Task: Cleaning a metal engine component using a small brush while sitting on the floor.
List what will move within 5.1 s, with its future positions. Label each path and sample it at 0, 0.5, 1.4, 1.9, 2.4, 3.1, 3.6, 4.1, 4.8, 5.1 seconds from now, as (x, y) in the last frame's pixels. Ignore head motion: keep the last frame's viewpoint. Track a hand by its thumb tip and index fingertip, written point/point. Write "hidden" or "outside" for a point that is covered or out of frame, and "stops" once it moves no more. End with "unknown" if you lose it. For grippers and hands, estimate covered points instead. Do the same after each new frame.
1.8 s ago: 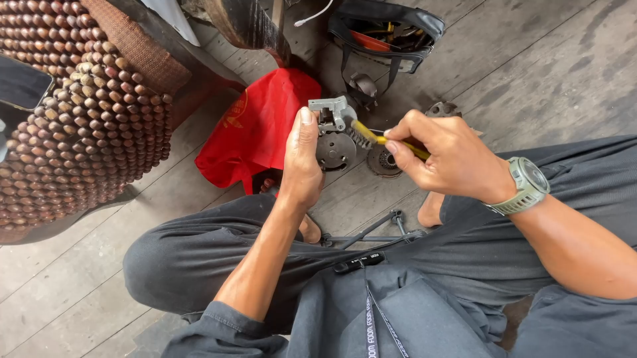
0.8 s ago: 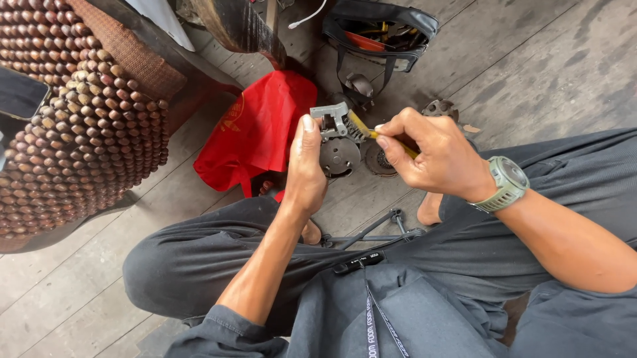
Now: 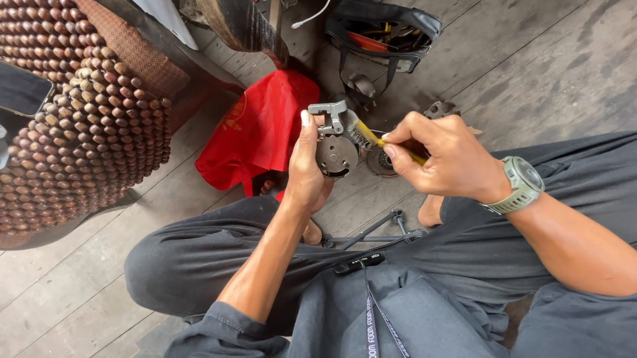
gray metal engine component: (335, 140) (337, 141) (338, 144) (340, 144) (344, 144) (337, 140) (341, 137) (344, 142) (348, 146) (353, 149)
small yellow brush: (406, 153) (420, 134) (420, 130) (413, 130) (409, 125) (412, 142) (409, 138) (410, 143) (423, 131) (430, 124)
left hand: (301, 116)/(339, 119) (309, 122)/(340, 119) (314, 125)/(336, 122) (308, 119)/(343, 111) (322, 122)/(341, 108) (312, 121)/(328, 122) (322, 119)/(331, 121) (325, 125)/(332, 125) (331, 128)/(338, 128) (336, 126)/(354, 129)
right hand: (393, 140)/(394, 142) (400, 124)/(407, 122) (396, 121)/(404, 119) (393, 124)/(389, 123) (385, 136)/(391, 130) (386, 142)/(395, 141) (384, 130)/(387, 129) (384, 140)/(391, 138) (401, 129)/(407, 127) (409, 117)/(411, 114)

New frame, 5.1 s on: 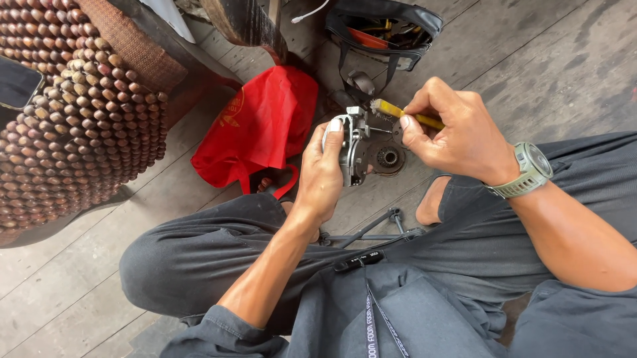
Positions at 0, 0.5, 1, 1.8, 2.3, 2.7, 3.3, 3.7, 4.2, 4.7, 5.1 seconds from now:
small yellow brush: (430, 122) (436, 107) (450, 95) (427, 114) (421, 117) (419, 115) (435, 108) (430, 113) (430, 112) (454, 106) (430, 116)
left hand: (335, 123)/(353, 126) (335, 126)/(358, 130) (341, 133)/(358, 135) (354, 136)/(353, 134) (364, 140)/(353, 137) (362, 142)/(347, 128) (351, 142)/(343, 127) (347, 143)/(342, 127) (343, 143)/(341, 130) (348, 143)/(347, 127) (345, 138)/(346, 128)
right hand: (409, 114)/(411, 112) (406, 105)/(408, 103) (415, 104)/(420, 101) (396, 125)/(398, 125) (388, 122)/(400, 134) (395, 119)/(405, 127) (407, 118)/(413, 119) (400, 121)/(410, 126) (400, 119)/(414, 130) (428, 121)/(431, 110) (405, 124)/(410, 129)

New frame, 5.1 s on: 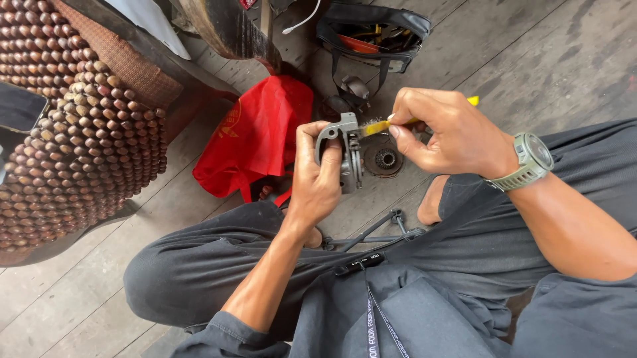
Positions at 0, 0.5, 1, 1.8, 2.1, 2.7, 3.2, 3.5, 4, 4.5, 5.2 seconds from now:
gray metal engine component: (346, 151) (351, 158) (342, 157) (340, 153) (338, 151) (337, 149) (339, 144) (336, 143) (332, 142) (334, 145) (337, 153)
small yellow brush: (419, 115) (411, 119) (407, 129) (405, 137) (401, 142) (403, 129) (399, 131) (397, 131) (399, 136) (410, 121) (409, 124)
left hand: (337, 141)/(337, 131) (344, 143)/(351, 133) (331, 140)/(341, 131) (334, 137)/(346, 129) (334, 137)/(346, 129) (333, 137)/(343, 128) (331, 138)/(342, 132) (309, 123)/(344, 120) (321, 124)/(334, 123) (318, 124)/(336, 120) (322, 136)/(340, 122)
right hand: (395, 125)/(400, 129) (390, 135)/(395, 133) (385, 141)/(386, 147) (382, 149)/(387, 155) (383, 150)/(386, 157) (377, 139)/(388, 148) (376, 140)/(384, 148) (373, 137)/(382, 145) (378, 144)/(385, 151) (387, 122)/(392, 124) (385, 125)/(391, 127)

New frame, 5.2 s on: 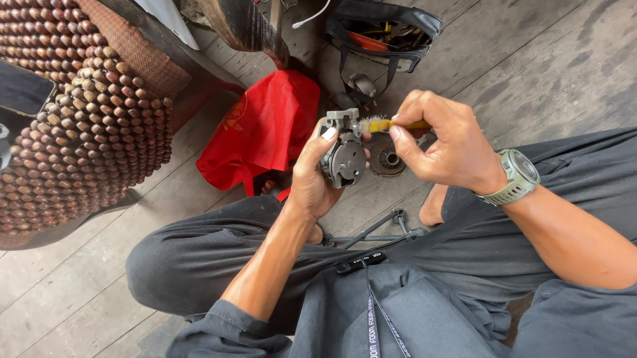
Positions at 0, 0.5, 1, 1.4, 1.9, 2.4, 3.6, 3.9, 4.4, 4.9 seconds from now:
gray metal engine component: (343, 150) (346, 157) (349, 161) (356, 163) (355, 161) (349, 161) (343, 159) stops
small yellow brush: (418, 123) (421, 107) (421, 111) (408, 127) (403, 126) (409, 125) (413, 127) (412, 126) (416, 125) (416, 134)
left hand: (329, 133)/(347, 120) (337, 143)/(351, 129) (343, 147)/(356, 133) (351, 152)/(356, 134) (338, 134)/(350, 134) (341, 139)/(345, 135) (334, 132)/(343, 132) (342, 137)/(344, 135) (345, 136)/(348, 135) (345, 137)/(351, 139)
right hand: (393, 124)/(400, 126) (395, 115)/(404, 122) (395, 124)/(403, 129) (389, 142)/(396, 146) (385, 141)/(392, 142) (389, 144)/(396, 144) (389, 146)/(396, 150) (383, 141)/(392, 144) (386, 136)/(398, 146) (384, 148)/(397, 157)

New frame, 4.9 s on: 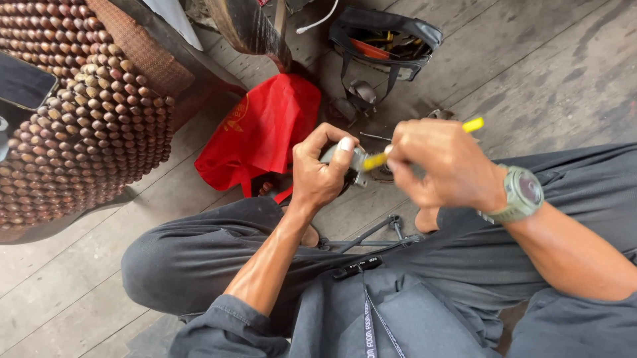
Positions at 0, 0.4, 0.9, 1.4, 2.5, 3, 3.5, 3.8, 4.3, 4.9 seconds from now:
gray metal engine component: (349, 163) (352, 162) (349, 160) (351, 161) (350, 160) (350, 159) (351, 161) (349, 162) (357, 172) (357, 175)
right hand: (390, 155)/(402, 165) (384, 168)/(399, 177) (392, 153)/(407, 166) (388, 153)/(405, 165) (390, 159)/(402, 171) (390, 152)/(400, 162) (393, 149)/(403, 161) (387, 162)/(402, 173) (389, 170)/(396, 177) (390, 156)/(400, 164)

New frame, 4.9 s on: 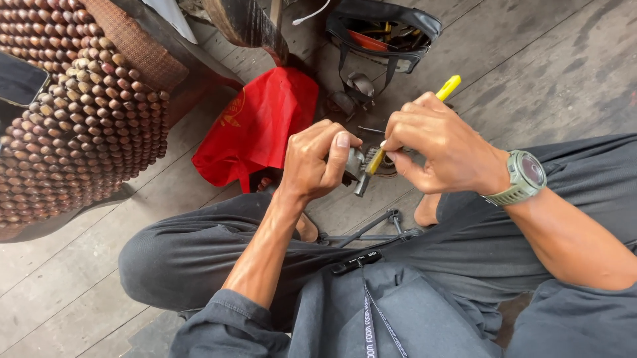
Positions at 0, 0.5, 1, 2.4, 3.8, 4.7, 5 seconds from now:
gray metal engine component: (354, 168) (356, 170) (342, 156) (346, 132) stops
small yellow brush: (414, 124) (422, 114) (437, 97) (415, 131) (428, 128) (416, 140) (413, 142)
left hand: (341, 135)/(355, 149) (341, 137)/(357, 150) (312, 120)/(346, 124) (325, 113)/(358, 116) (324, 107)/(354, 118) (321, 107)/(359, 122) (323, 109)/(362, 124)
right hand: (388, 147)/(398, 156) (391, 140)/(403, 150) (418, 104)/(423, 97) (388, 146)/(387, 139) (393, 134)/(399, 142) (383, 145)/(389, 156) (378, 148)/(385, 157)

